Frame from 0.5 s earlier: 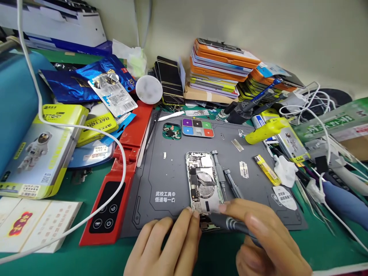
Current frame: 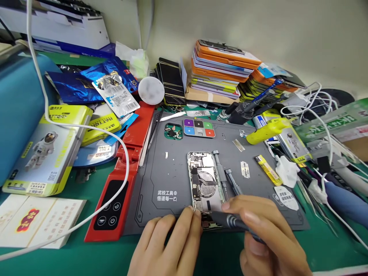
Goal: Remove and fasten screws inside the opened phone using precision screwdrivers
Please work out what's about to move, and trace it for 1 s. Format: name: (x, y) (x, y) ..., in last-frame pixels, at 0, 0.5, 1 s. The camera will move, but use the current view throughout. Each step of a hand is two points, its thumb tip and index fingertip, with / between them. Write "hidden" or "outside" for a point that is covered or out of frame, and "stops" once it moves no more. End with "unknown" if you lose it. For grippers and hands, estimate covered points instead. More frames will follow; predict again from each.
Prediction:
right hand: (253, 226)/(252, 211) (231, 219)/(240, 209) (237, 219)/(245, 205)

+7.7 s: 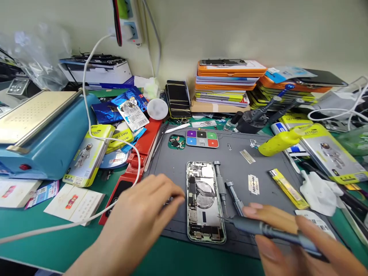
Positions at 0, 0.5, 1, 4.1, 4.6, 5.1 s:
gray precision screwdriver: hidden hidden (237, 200) (190, 206) (188, 207) (204, 203)
left hand: (177, 191)/(178, 193) (191, 206)/(197, 206) (177, 226)/(186, 225) unknown

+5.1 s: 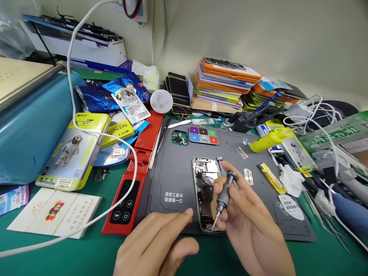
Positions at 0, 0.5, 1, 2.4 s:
gray precision screwdriver: (224, 198) (244, 203) (238, 203) (232, 217)
right hand: (232, 184)/(227, 163) (233, 206)/(256, 187) (230, 205)/(253, 186) (257, 230)/(252, 195)

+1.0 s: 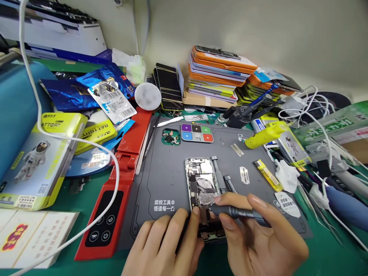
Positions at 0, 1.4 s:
gray precision screwdriver: (235, 212) (228, 235)
left hand: (193, 231)/(197, 211) (187, 241)/(198, 223)
right hand: (225, 211)/(251, 195) (257, 247)/(252, 210)

